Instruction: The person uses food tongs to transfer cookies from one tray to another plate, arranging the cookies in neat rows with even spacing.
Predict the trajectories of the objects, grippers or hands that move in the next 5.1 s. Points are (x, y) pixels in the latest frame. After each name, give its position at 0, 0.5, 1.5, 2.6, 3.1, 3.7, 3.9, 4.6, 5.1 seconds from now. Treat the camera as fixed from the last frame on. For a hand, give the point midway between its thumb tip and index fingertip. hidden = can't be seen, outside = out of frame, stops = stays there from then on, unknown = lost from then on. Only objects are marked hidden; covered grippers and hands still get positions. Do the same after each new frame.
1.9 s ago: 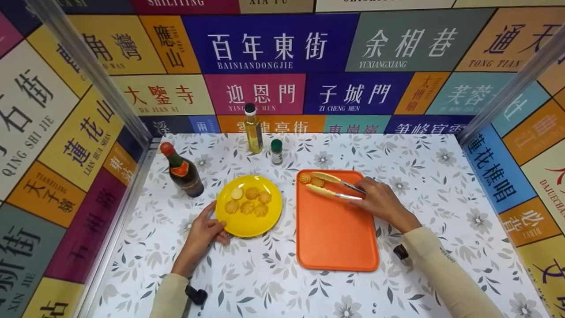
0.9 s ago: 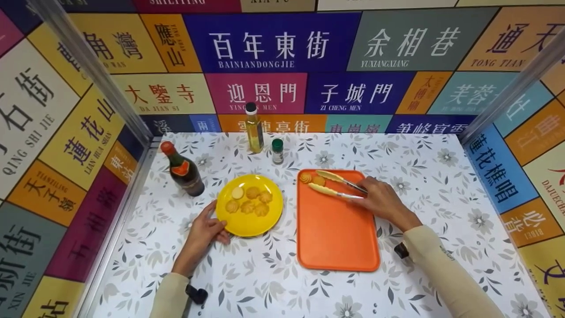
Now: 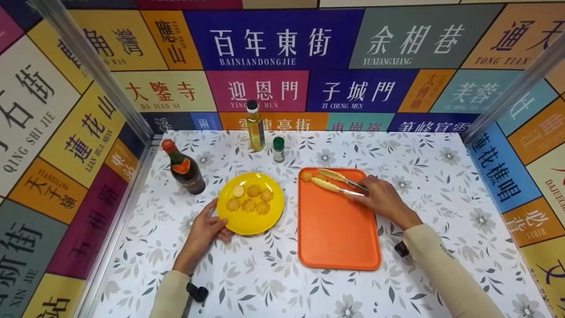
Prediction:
metal tongs with yellow tips: (343, 185) (344, 186) (346, 189) (342, 194) (338, 198) (332, 199) (329, 199) (318, 202) (308, 204)
round golden cookie: (320, 178) (320, 178) (321, 181) (316, 187) (311, 191) (305, 193) (302, 193) (290, 197) (280, 201)
right hand: (359, 189) (359, 190) (361, 192) (359, 197) (354, 199) (347, 201) (345, 201) (333, 203) (324, 205)

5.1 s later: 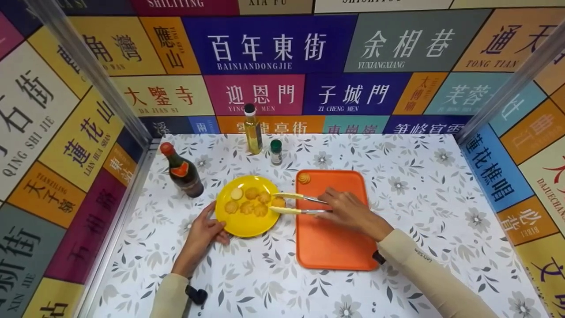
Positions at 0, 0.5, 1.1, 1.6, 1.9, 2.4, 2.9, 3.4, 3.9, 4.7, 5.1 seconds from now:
metal tongs with yellow tips: (305, 205) (297, 207) (288, 211) (282, 213) (278, 214) (271, 217) (268, 218) (266, 219) (264, 217) (270, 210) (283, 203)
round golden cookie: (278, 203) (269, 206) (260, 210) (254, 213) (250, 215) (244, 218) (241, 219) stops
right hand: (322, 206) (314, 208) (304, 210) (297, 211) (293, 213) (286, 215) (281, 216) (280, 217) (278, 216) (285, 209) (300, 202)

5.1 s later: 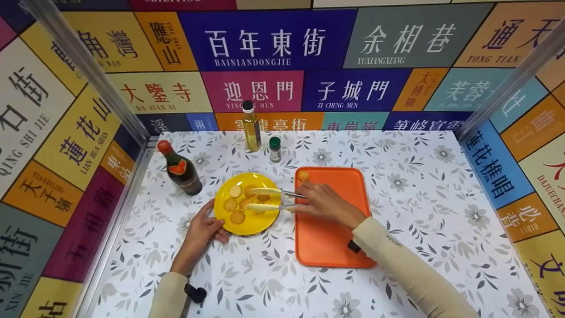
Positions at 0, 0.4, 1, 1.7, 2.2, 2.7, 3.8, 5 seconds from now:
metal tongs with yellow tips: (282, 201) (296, 195) (312, 188) (326, 185) stops
right hand: (299, 200) (312, 195) (328, 189) (342, 187) stops

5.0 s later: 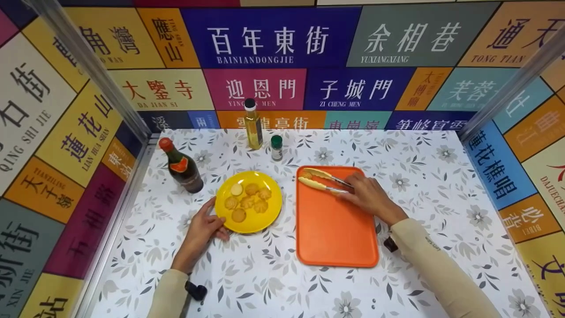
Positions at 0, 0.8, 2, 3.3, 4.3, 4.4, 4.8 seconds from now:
metal tongs with yellow tips: (331, 183) (324, 188) (306, 202) (294, 211) (284, 215) stops
round golden ridged cookie: (306, 175) (299, 182) (277, 199) (266, 211) (256, 216) stops
right hand: (346, 186) (341, 191) (322, 202) (312, 211) (301, 213) stops

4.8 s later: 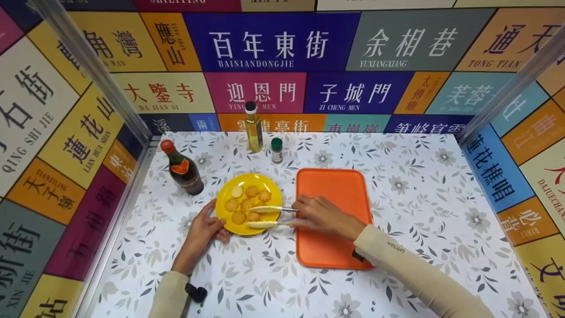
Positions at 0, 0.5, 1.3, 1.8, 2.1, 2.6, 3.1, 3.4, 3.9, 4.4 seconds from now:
metal tongs with yellow tips: (282, 216) (281, 216) (293, 207) (311, 202) (319, 200) (336, 194) (353, 192) (361, 192) (374, 190) (383, 190)
right hand: (297, 214) (297, 214) (311, 207) (328, 203) (337, 202) (353, 199) (369, 197) (377, 198) (388, 198) (397, 199)

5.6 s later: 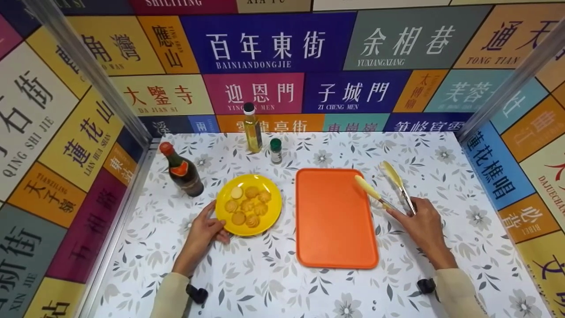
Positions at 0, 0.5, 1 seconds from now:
metal tongs with yellow tips: (389, 193) (395, 195) (400, 196)

